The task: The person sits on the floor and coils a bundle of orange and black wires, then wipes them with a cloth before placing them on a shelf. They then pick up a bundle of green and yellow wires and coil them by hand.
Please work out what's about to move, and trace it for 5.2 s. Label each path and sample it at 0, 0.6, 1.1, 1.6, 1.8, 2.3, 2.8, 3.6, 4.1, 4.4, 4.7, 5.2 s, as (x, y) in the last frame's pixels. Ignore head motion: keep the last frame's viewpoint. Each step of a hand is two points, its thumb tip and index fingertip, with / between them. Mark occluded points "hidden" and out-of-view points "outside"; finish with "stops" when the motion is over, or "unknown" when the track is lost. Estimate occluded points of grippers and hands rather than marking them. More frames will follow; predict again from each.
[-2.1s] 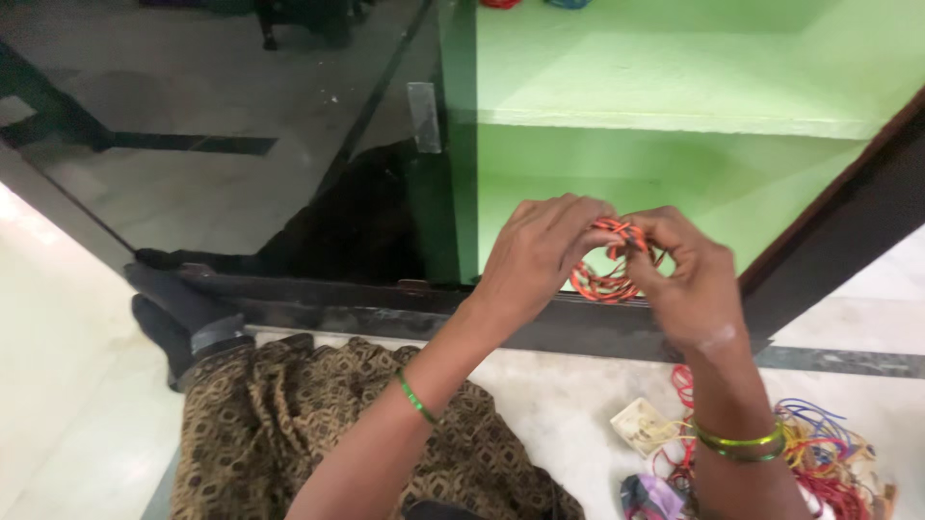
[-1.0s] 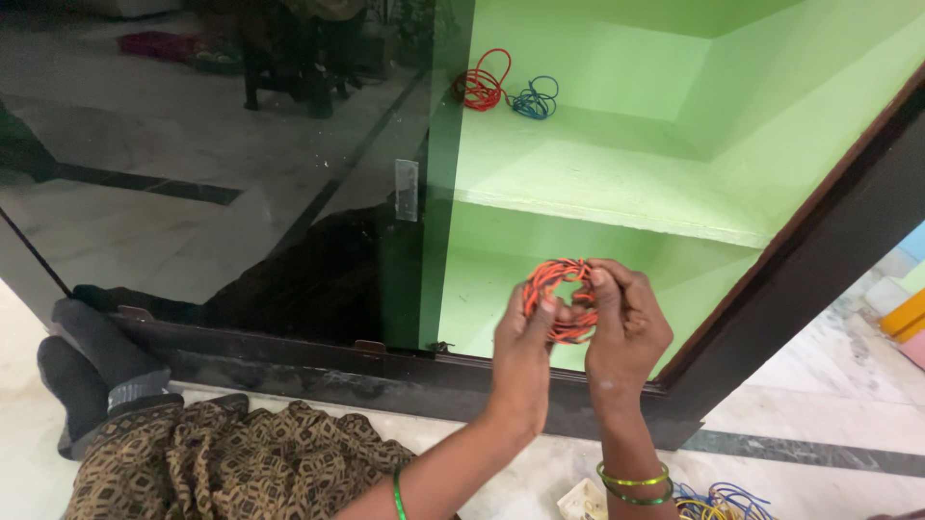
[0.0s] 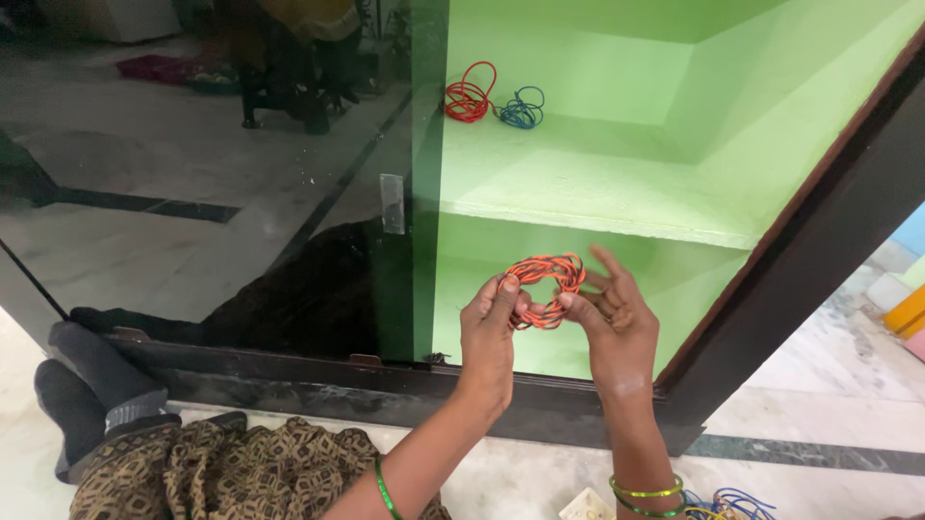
orange and black wire coil: (543, 290) (564, 271) (556, 268) (570, 313) (577, 339) (602, 472) (593, 367) (564, 260) (565, 261) (539, 232) (548, 224) (553, 252)
pink and grey cloth: outside outside outside outside outside outside (653, 311) (600, 294) (615, 280) (625, 271) (603, 272) (601, 272)
left hand: (510, 278)/(529, 286) (552, 293)/(535, 270) (524, 269)/(539, 256) (552, 281)/(554, 311) (564, 309)/(560, 340) (591, 447)/(591, 463) (584, 348)/(586, 337) (555, 261)/(568, 256) (569, 249)/(567, 259) (505, 218)/(524, 224) (527, 237)/(538, 253) (553, 247)/(560, 247)
right hand: (569, 296)/(593, 253) (589, 279)/(592, 259) (573, 294)/(587, 257) (582, 362)/(595, 313) outside/(570, 519) outside (612, 372)/(597, 333) (586, 285)/(584, 247) (602, 258)/(606, 225) (644, 258)/(634, 239) (593, 260)/(586, 241) (586, 246)/(592, 217)

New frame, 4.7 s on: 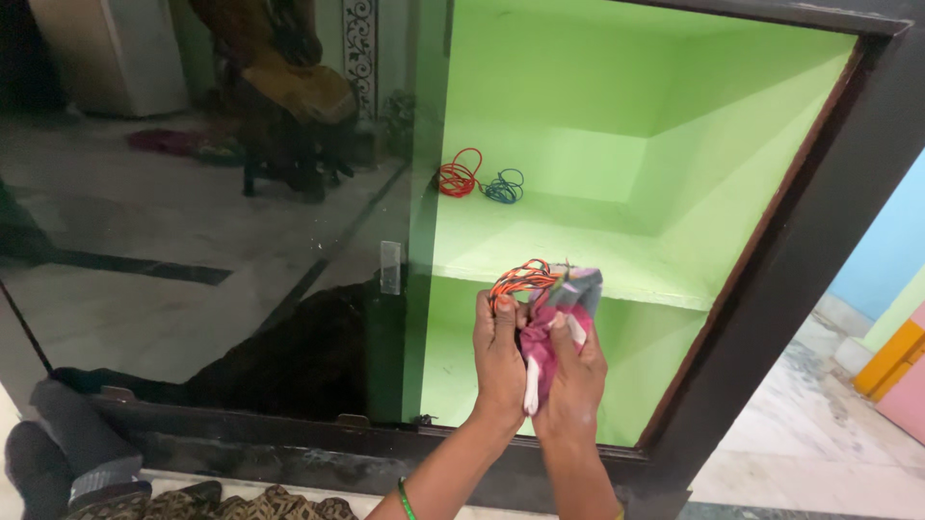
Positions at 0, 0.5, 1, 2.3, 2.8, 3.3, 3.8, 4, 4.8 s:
orange and black wire coil: (523, 286) (528, 310) (524, 291) (515, 323) (520, 318) (501, 328) (509, 322) (517, 347) (498, 354)
pink and grey cloth: (559, 321) (559, 321) (545, 318) (544, 328) (541, 333) (534, 340) (492, 349) (536, 342) (510, 346)
left hand: (506, 297)/(516, 311) (528, 305)/(534, 306) (508, 302)/(522, 307) (514, 311)/(514, 320) (515, 309)/(519, 313) (478, 293)/(491, 314) (495, 305)/(508, 328) (514, 327)/(516, 334) (493, 325)/(497, 345)
right hand: (562, 318)/(557, 301) (556, 305)/(560, 281) (545, 320)/(544, 309) (556, 315)/(549, 301) (549, 322)/(544, 308) (550, 333)/(549, 323) (512, 357)/(510, 330) (531, 336)/(539, 328) (527, 340)/(528, 318)

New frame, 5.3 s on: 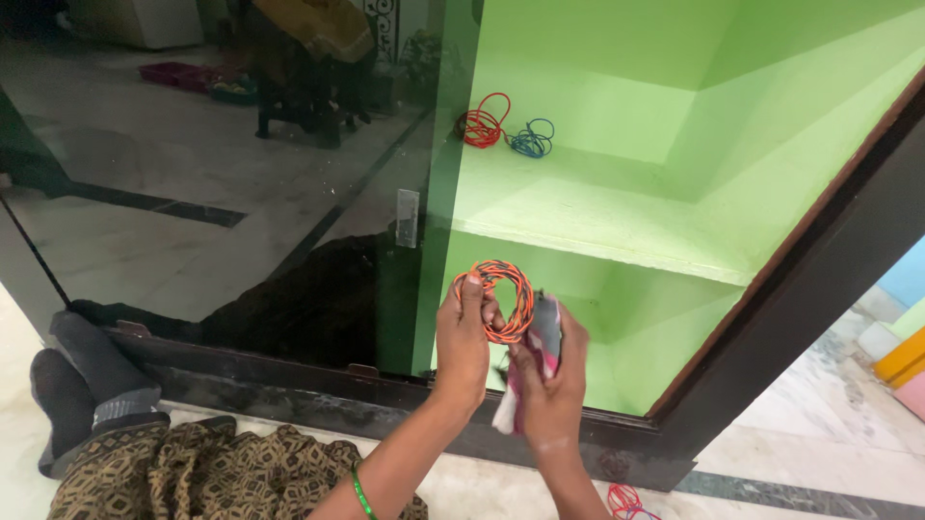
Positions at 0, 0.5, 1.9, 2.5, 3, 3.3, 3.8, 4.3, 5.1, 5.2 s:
orange and black wire coil: (496, 300) (522, 271) (523, 171) (518, 163) (506, 159) stops
pink and grey cloth: (535, 347) (553, 298) (568, 207) (563, 208) (555, 204) (564, 203) (561, 194) (559, 199) (553, 230) (558, 239)
left hand: (473, 277)/(490, 297) (506, 264)/(515, 272) (522, 180)/(524, 185) (505, 167)/(505, 170) (515, 183)/(507, 161) (523, 179)/(503, 152) (523, 178)/(499, 150) (522, 174)/(494, 144) (519, 215)/(512, 197) (521, 221)/(513, 201)
right hand: (520, 345)/(552, 307) (557, 333)/(541, 293) (560, 213)/(544, 182) (551, 207)/(529, 176) (537, 190)/(519, 166) (559, 180)/(559, 172) (554, 178)/(558, 163) (548, 173)/(554, 155) (527, 213)/(525, 199) (530, 218)/(524, 202)

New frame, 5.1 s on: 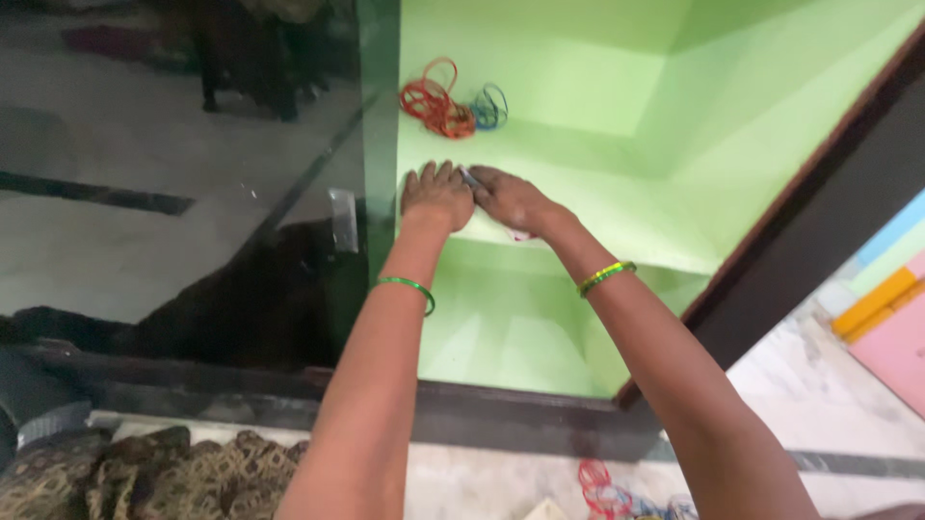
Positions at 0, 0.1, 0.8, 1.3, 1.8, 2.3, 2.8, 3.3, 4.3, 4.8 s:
pink and grey cloth: (494, 205) (498, 217) (536, 320) outside outside outside outside outside hidden hidden
green and yellow wire: hidden hidden outside outside outside outside outside outside (488, 404) (384, 275)
left hand: (463, 187)/(458, 165) (465, 194)/(458, 170) (512, 274)/(510, 232) (548, 512)/(545, 463) outside outside outside outside (529, 477)/(548, 426) (230, 290)/(281, 313)
right hand: (471, 185)/(470, 168) (472, 191)/(468, 172) (539, 290)/(519, 242) (563, 502)/(557, 482) outside outside outside outside (617, 193)/(582, 182) (806, 169)/(787, 146)

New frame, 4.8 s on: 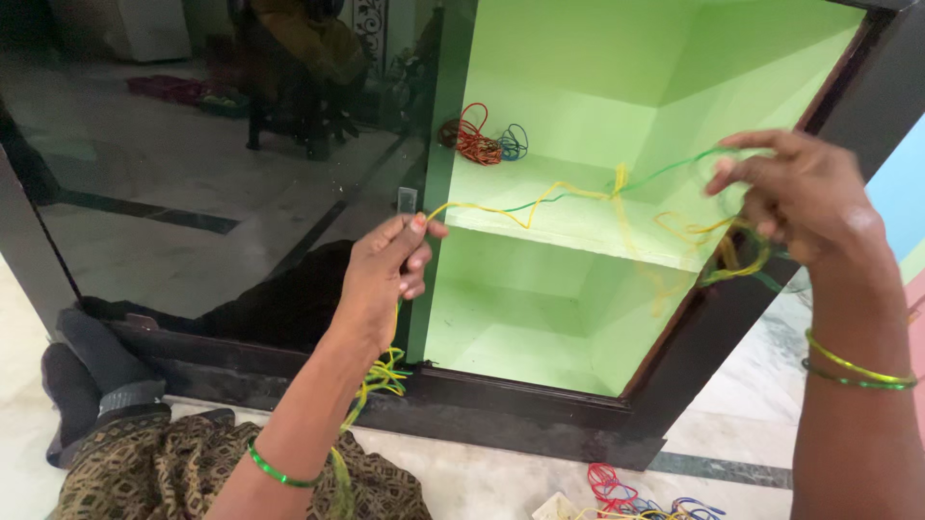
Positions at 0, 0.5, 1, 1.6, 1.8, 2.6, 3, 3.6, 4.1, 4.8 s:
green and yellow wire: (506, 212) (519, 353) (578, 345) (614, 371) (512, 352) (572, 315) (566, 312) (482, 280) (501, 247) (465, 262)
left hand: (422, 219)/(440, 239) (553, 252)/(564, 264) (563, 359)/(560, 302) (506, 311)/(529, 298) (542, 297)/(567, 284) (525, 290)/(523, 274) (500, 265)/(522, 263) (480, 250)/(436, 181) (326, 202)/(333, 171) (274, 203)/(295, 239)
right hand: (729, 161)/(722, 153) (584, 249)/(571, 245) (716, 170)/(711, 170) (752, 246)/(739, 244) (640, 310)/(625, 290) (589, 252)/(575, 263) (594, 251)/(585, 264) (621, 278)/(616, 280) (749, 227)/(725, 235) (881, 274)/(870, 272)

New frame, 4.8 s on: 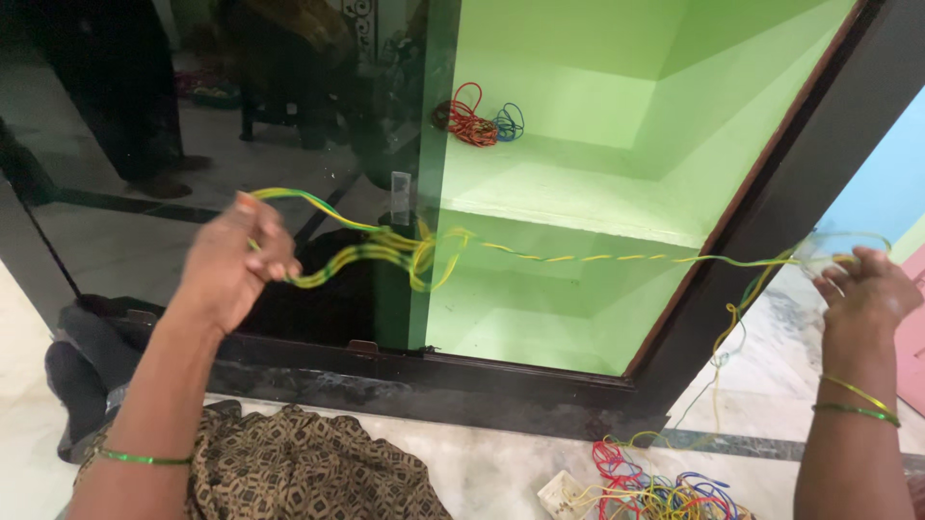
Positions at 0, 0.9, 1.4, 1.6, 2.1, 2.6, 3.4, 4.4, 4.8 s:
green and yellow wire: (448, 251) (461, 297) (503, 235) (504, 237) (546, 280) (539, 299) (514, 261) (545, 242) (516, 246)
left hand: (244, 196)/(268, 233) (467, 220)/(490, 240) (491, 235)/(495, 259) (473, 246)/(482, 261) (531, 271)/(527, 248) (530, 274)/(539, 282) (472, 158)/(472, 149) (511, 223)/(539, 237) (497, 199)/(529, 195)
right hand: (873, 248)/(862, 247) (579, 258)/(566, 240) (573, 224)/(563, 236) (608, 215)/(598, 221) (618, 216)/(604, 187) (590, 251)/(578, 185) (509, 267)/(495, 260) (570, 221)/(549, 207) (536, 230)/(522, 212)

